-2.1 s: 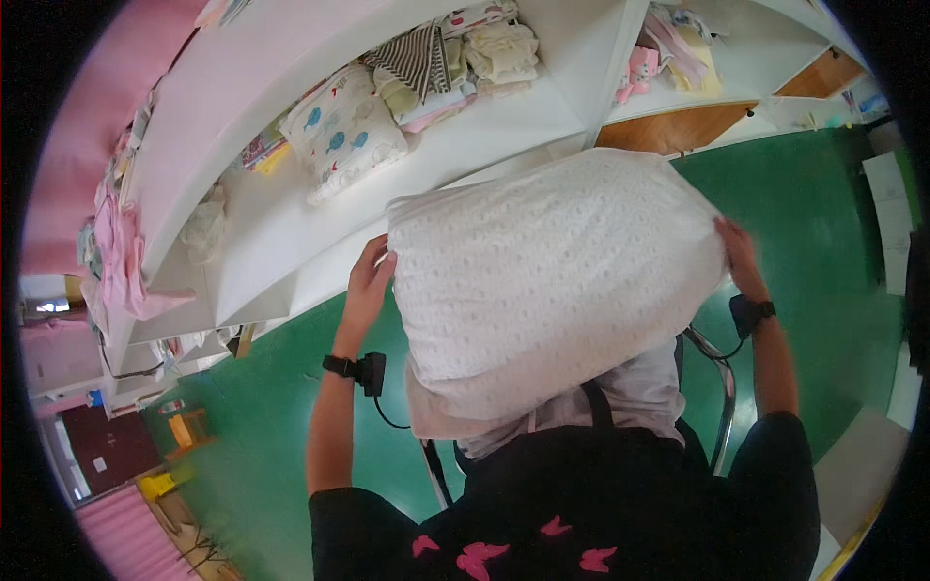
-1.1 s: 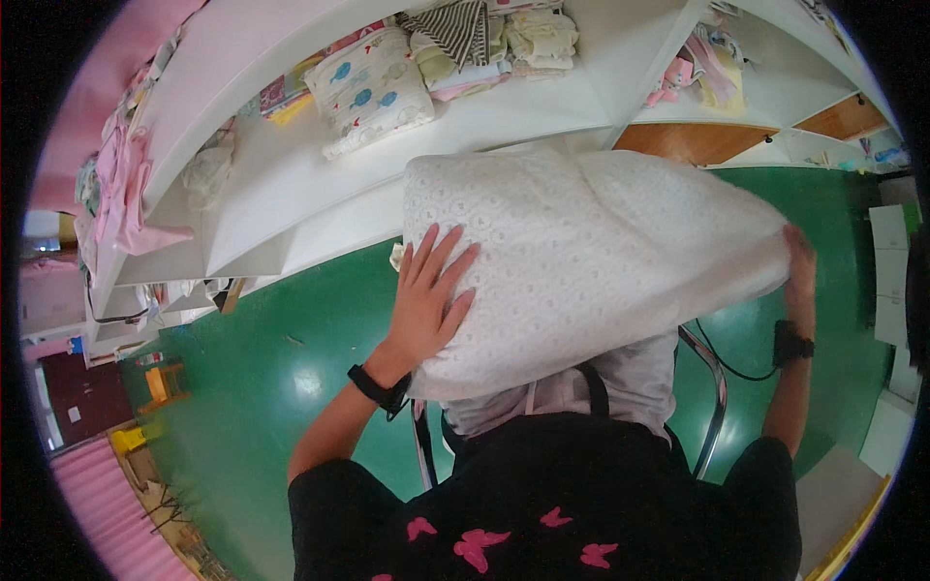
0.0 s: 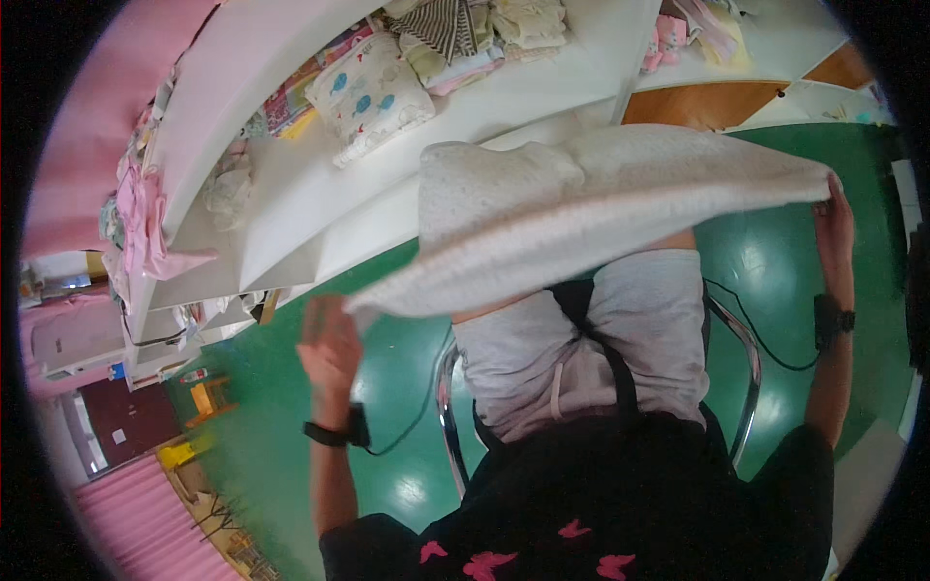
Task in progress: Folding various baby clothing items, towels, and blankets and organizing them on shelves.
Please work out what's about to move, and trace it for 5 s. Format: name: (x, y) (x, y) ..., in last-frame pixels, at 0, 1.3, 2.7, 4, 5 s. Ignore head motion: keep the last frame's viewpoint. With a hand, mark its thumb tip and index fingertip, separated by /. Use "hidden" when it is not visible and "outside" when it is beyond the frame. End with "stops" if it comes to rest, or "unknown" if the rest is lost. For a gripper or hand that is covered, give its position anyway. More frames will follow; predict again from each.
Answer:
white eyelet blanket: (574, 211) (577, 225) (552, 250) (558, 232) (575, 279)
left hand: (340, 319)/(340, 299) (470, 378)/(461, 343) (454, 385)/(461, 346) (471, 370)/(462, 335) (467, 411)/(475, 394)
right hand: (830, 182)/(819, 171) (575, 342)/(530, 304) (704, 288)/(687, 246) (694, 251)/(671, 209) (738, 329)/(729, 319)

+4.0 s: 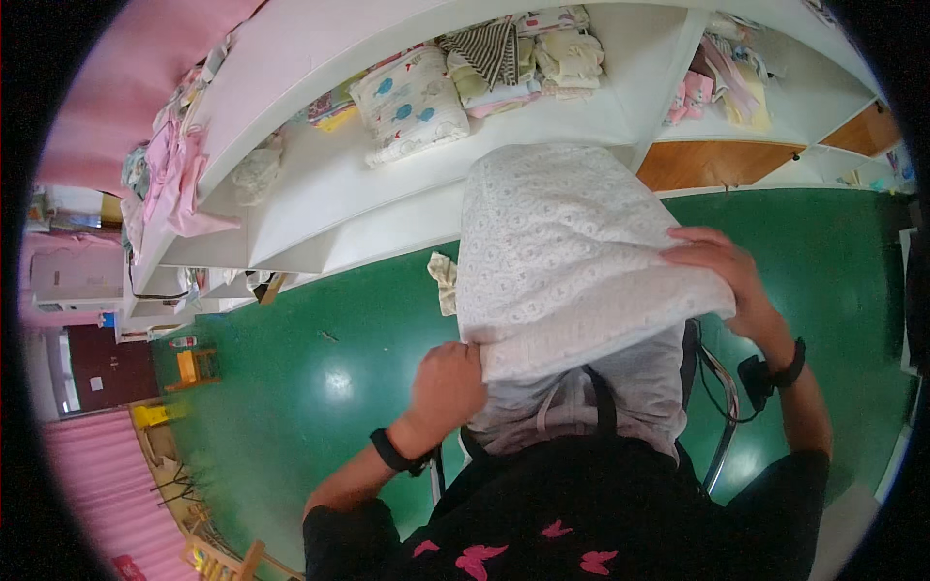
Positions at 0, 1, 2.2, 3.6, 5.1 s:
white eyelet blanket: (570, 261) (578, 306) (578, 276) (670, 250) (408, 96)
left hand: (468, 377)/(465, 343) (459, 413)/(468, 399) (525, 288)/(513, 227) (677, 338)/(701, 283) (372, 197)/(372, 201)
right hand: (689, 294)/(674, 255) (723, 375)/(716, 365) (655, 292)/(647, 250) (706, 278)/(706, 259) (621, 220)/(611, 193)

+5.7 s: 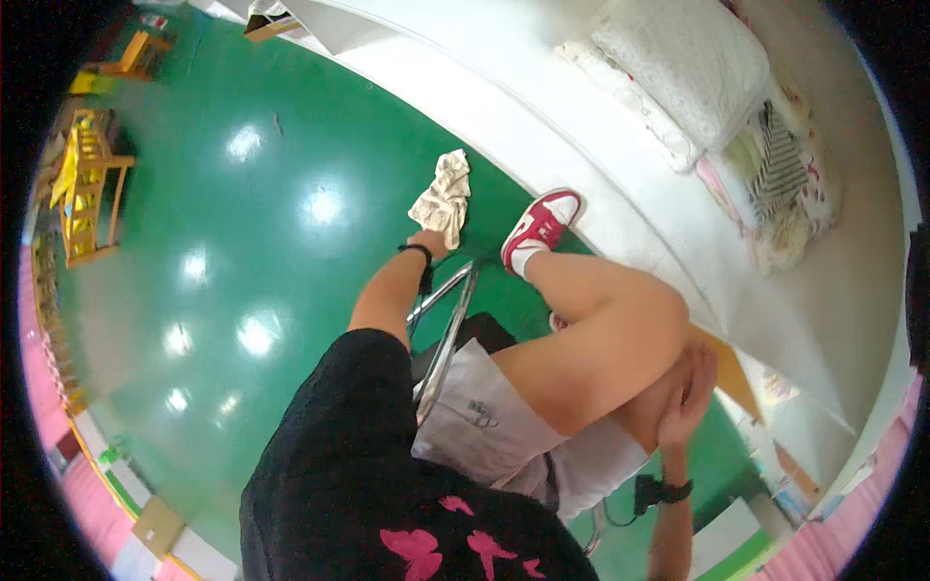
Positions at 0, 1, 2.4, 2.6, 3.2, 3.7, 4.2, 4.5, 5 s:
cream patterned baby shirt: (445, 198) (428, 194) (786, 439) (762, 422) (706, 496) (694, 485) (704, 443) (711, 461) (716, 456)
right hand: (679, 373)/(693, 345) (676, 375)/(693, 347) (695, 405)/(712, 368) (723, 431)/(719, 392) (691, 420)/(654, 404) (698, 441)/(700, 414) (687, 440)/(702, 437) (707, 423)/(724, 420) (723, 421)/(741, 398)

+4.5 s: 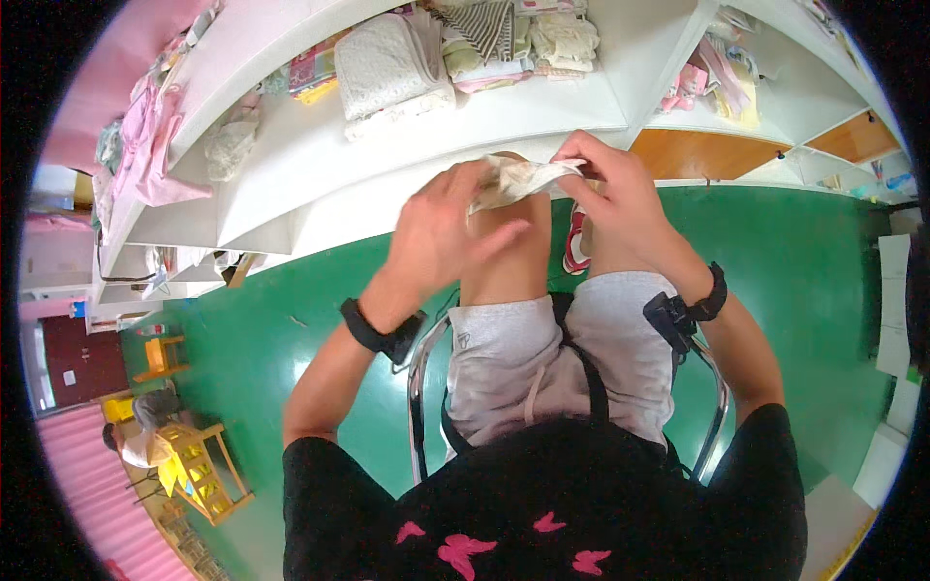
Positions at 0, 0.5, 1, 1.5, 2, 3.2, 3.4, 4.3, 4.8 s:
cream patterned baby shirt: (520, 180) (546, 174) (497, 156) (472, 146) (513, 102) (553, 266) (555, 271) (557, 252) (509, 248)
left hand: (500, 210)/(474, 173) (512, 177)/(510, 161) (459, 104)/(478, 86) (415, 120)/(439, 97) (398, 61)/(408, 46) (524, 289)/(519, 258) (531, 215)/(533, 185) (509, 199)/(508, 161) (506, 205)/(491, 151)
right hand: (564, 175)/(569, 157) (564, 159)/(536, 134) (522, 198)/(523, 136) (516, 137)/(511, 125) (586, 79)/(597, 80) (607, 186)/(610, 166) (609, 187)/(608, 172) (632, 183)/(643, 172) (494, 261)/(484, 197)

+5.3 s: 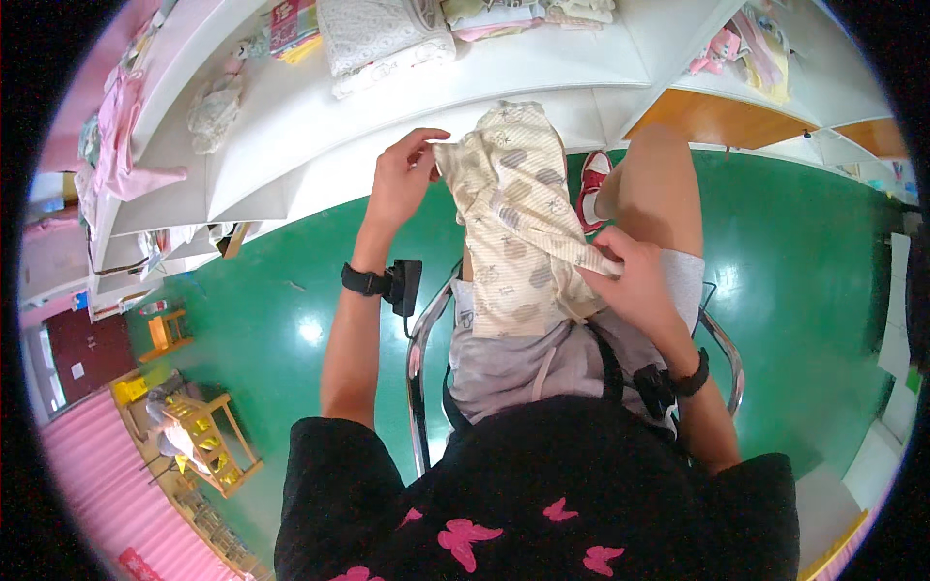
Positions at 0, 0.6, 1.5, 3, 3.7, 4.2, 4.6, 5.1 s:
cream patterned baby shirt: (520, 218) (513, 218) (501, 217) (517, 212) (512, 204) (513, 195) (511, 195) (532, 231)
left hand: (436, 155)/(444, 146) (483, 132)/(473, 158) (442, 137)/(440, 135) (520, 95)/(517, 78) (529, 82)/(520, 71) (451, 112)/(439, 128) (452, 121)/(418, 115) (542, 198)/(532, 169)
right hand: (578, 271)/(594, 253) (504, 351)/(496, 331) (495, 349)/(486, 315) (550, 269)/(535, 267) (517, 121)/(510, 126) (537, 100)/(524, 108) (539, 97)/(522, 108) (567, 90)/(540, 91)

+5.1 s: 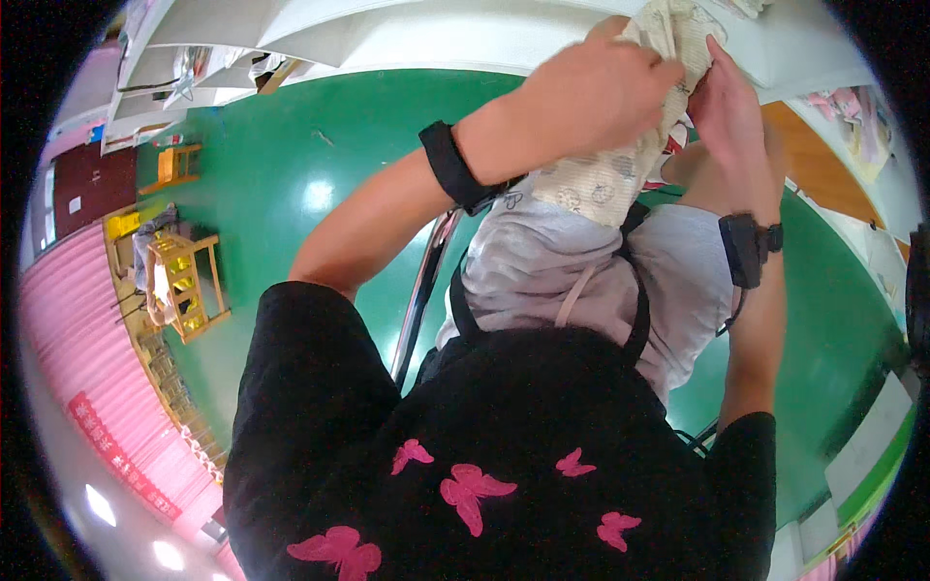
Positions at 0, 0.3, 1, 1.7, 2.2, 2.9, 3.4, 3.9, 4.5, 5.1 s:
cream patterned baby shirt: (625, 145) (641, 137) (646, 117) (637, 116) (622, 120) (605, 140) (604, 147) (647, 131) (652, 119) (642, 114)
left hand: (660, 114)/(661, 84) (663, 145)/(665, 120) (655, 109)/(661, 42) (645, 101)/(638, 28) (581, 52)/(604, 32) (615, 81)/(626, 49) (605, 121)/(606, 82) (614, 103)/(644, 89) (650, 130)/(651, 81) (628, 106)/(632, 76)
right hand: (709, 44)/(678, 32) (706, 66)/(676, 55) (697, 74)/(683, 49) (662, 80)/(677, 63) (630, 123)/(639, 88) (624, 218)/(620, 170) (622, 155)/(640, 124) (667, 131)/(657, 108) (648, 143)/(651, 88) (652, 131)/(656, 105)

